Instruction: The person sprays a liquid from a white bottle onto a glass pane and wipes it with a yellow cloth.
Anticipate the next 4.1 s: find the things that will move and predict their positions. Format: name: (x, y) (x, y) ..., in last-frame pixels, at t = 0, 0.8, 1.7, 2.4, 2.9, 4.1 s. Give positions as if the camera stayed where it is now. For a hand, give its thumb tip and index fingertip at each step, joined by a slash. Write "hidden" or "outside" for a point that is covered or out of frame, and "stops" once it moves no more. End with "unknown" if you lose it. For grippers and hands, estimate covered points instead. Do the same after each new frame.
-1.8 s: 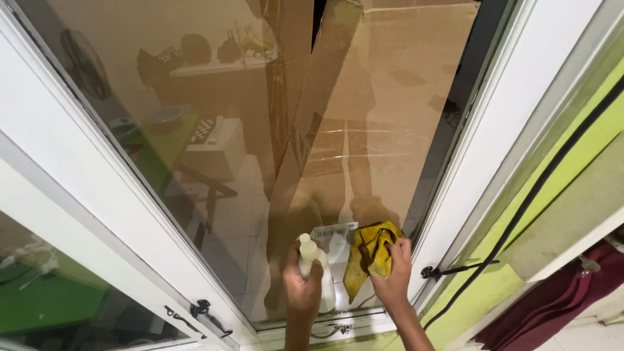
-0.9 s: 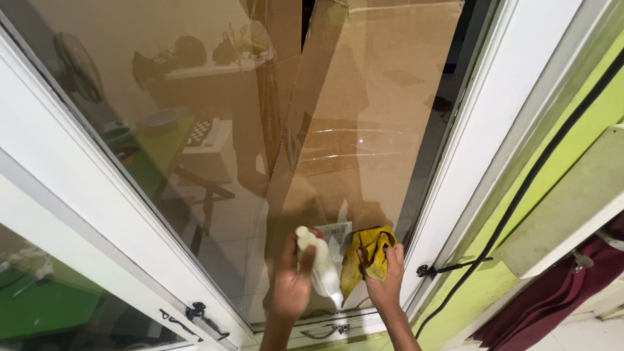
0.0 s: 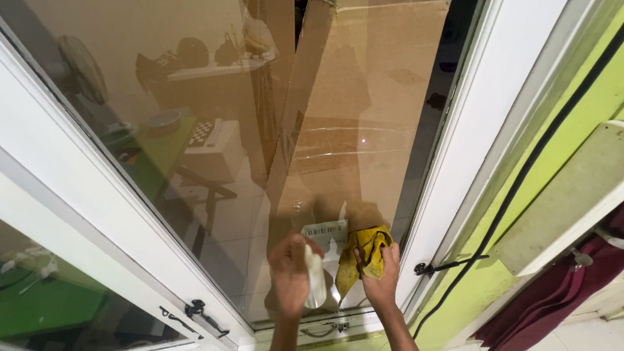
white spray bottle: (314, 276) (364, 258) (342, 251) (376, 255) (355, 259) (304, 276)
yellow cloth: (364, 254) (396, 251) (392, 253) (395, 254) (391, 255) (392, 222)
left hand: (299, 240)/(315, 248) (359, 215)/(365, 231) (315, 211)/(331, 229) (365, 215)/(371, 231) (333, 216)/(352, 233) (316, 257)/(314, 248)
right hand: (356, 251)/(368, 247) (387, 244)/(400, 247) (384, 249)/(397, 249) (383, 250)/(396, 252) (381, 251)/(393, 254) (382, 228)/(406, 215)

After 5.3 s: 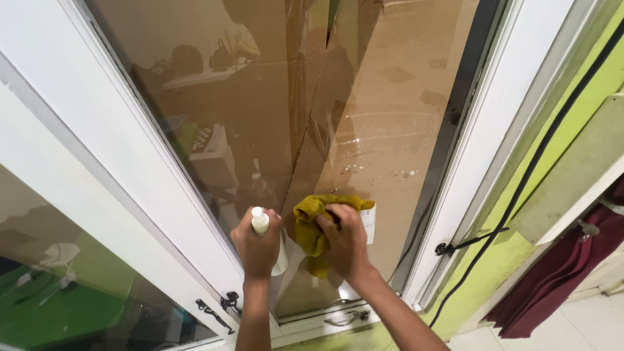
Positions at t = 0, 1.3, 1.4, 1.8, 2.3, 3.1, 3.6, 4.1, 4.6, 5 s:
yellow cloth: (325, 222) (335, 203) (335, 199) (336, 228) (326, 193) (334, 224) (325, 171) (323, 208) (346, 162) (350, 193)
right hand: (324, 231)/(318, 215) (320, 211)/(328, 185) (321, 209)/(325, 183) (328, 237)/(323, 214) (317, 200)/(317, 170) (325, 229)/(322, 207) (305, 176)/(315, 138) (311, 210)/(316, 187) (324, 168)/(338, 131) (334, 195)/(349, 169)

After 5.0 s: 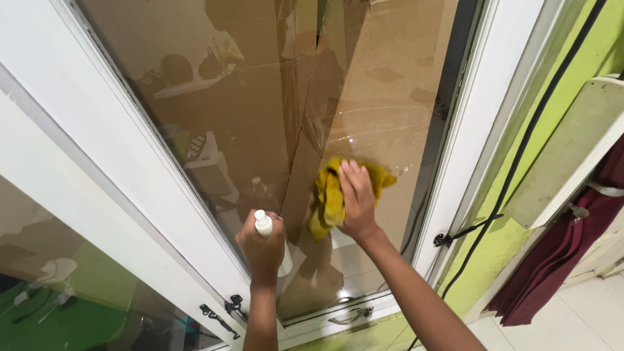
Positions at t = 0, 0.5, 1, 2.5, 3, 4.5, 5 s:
white spray bottle: (271, 239) (271, 239) (272, 240) (331, 240) (328, 221) (317, 223) (320, 221)
yellow cloth: (346, 191) (345, 205) (361, 201) (417, 181) (411, 194) (427, 159) (420, 181)
left hand: (274, 216)/(274, 220) (273, 216)/(272, 220) (273, 215)/(272, 220) (333, 208)/(329, 216) (338, 195)/(332, 192) (321, 199)/(325, 196) (320, 196)/(323, 191)
right hand: (331, 194)/(344, 168) (333, 210)/(343, 181) (357, 202)/(344, 184) (399, 180)/(416, 159) (396, 195)/(412, 174) (408, 162)/(427, 130) (403, 182)/(418, 163)

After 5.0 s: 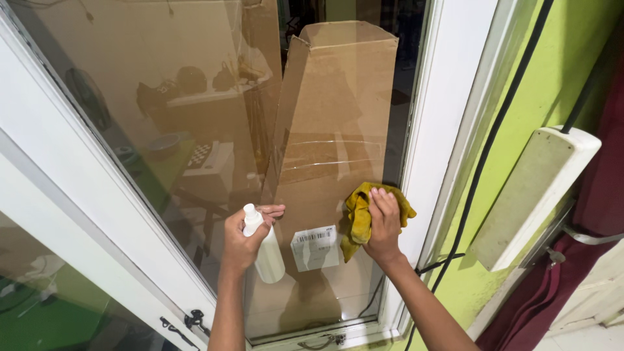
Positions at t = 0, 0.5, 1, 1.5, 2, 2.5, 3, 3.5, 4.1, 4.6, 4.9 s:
white spray bottle: (265, 246) (265, 247) (267, 246) (267, 245) (255, 233) (260, 234) (261, 235) (262, 234) (262, 235) (259, 238) (249, 252)
yellow cloth: (372, 214) (375, 187) (373, 199) (376, 160) (372, 196) (377, 193) (379, 150) (370, 209) (373, 173) (321, 198) (362, 206)
left hand: (268, 221)/(273, 216) (270, 222)/(271, 222) (271, 223)/(274, 222) (271, 222)/(274, 220) (259, 209)/(263, 206) (262, 210)/(266, 208) (262, 212)/(266, 209) (261, 209)/(266, 206) (261, 211)/(266, 209) (262, 212)/(266, 210) (259, 226)/(258, 227)
right hand: (358, 214)/(370, 196) (361, 183)/(373, 158) (359, 199)/(372, 175) (356, 159)/(377, 130) (360, 195)/(366, 176) (362, 192)/(373, 170) (359, 142)/(378, 118) (357, 207)/(373, 189) (350, 168)/(377, 146) (312, 196)/(309, 173) (344, 204)/(362, 189)

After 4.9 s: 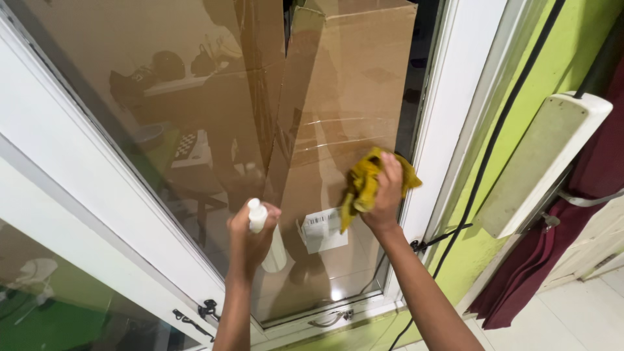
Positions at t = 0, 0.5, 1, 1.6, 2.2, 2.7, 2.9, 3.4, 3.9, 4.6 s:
white spray bottle: (267, 237) (243, 257) (241, 260) (251, 258) (273, 210) (322, 215) (336, 190) (341, 143) (338, 151) (355, 161)
yellow cloth: (375, 183) (376, 222) (315, 228) (371, 190) (391, 162) (394, 160) (393, 160) (436, 106) (435, 112) (429, 142)
left hand: (275, 210)/(274, 211) (244, 232)/(244, 233) (241, 235)/(242, 237) (263, 234)/(243, 230) (295, 201)/(277, 166) (348, 196)/(302, 160) (358, 172)/(328, 134) (357, 123)/(336, 59) (351, 126)/(337, 87) (369, 146)/(358, 113)
right hand: (357, 182)/(376, 165) (364, 224)/(390, 213) (307, 235)/(309, 212) (356, 192)/(370, 169) (374, 168)/(389, 131) (372, 165)/(391, 133) (369, 166)/(389, 131) (417, 111)/(444, 73) (414, 109)/(446, 80) (412, 140)/(439, 118)

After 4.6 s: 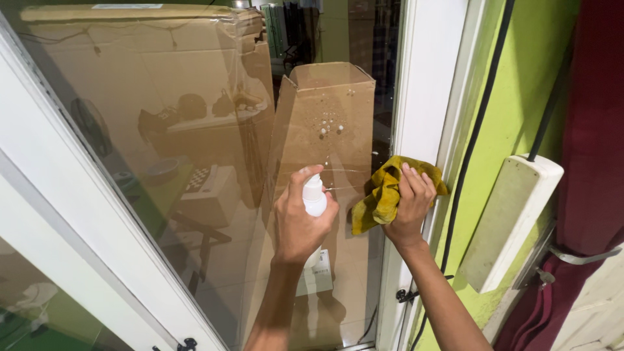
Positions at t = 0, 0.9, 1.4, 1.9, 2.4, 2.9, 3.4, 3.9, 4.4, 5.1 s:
white spray bottle: (314, 208) (306, 239) (300, 248) (294, 257) (301, 298) (296, 301) (266, 277) (213, 261) (220, 247) (203, 243)
yellow cloth: (395, 192) (393, 193) (346, 228) (369, 201) (357, 222) (361, 216) (328, 206) (310, 216) (350, 205) (283, 213)
left hand: (329, 195)/(317, 165) (316, 228)/(301, 199) (332, 258)/(328, 245) (313, 250)/(296, 228) (296, 247)/(308, 256) (289, 255)/(299, 272) (289, 268)/(253, 233) (236, 253)/(216, 235) (241, 236)/(221, 224) (216, 221)/(219, 215)
right hand: (381, 189)/(401, 171) (382, 190)/(400, 173) (335, 239)/(326, 226) (352, 213)/(356, 186) (351, 222)/(352, 194) (351, 214)/(359, 189) (305, 210)/(320, 183) (306, 229)/(295, 204) (336, 204)/(357, 180) (269, 228)/(272, 193)

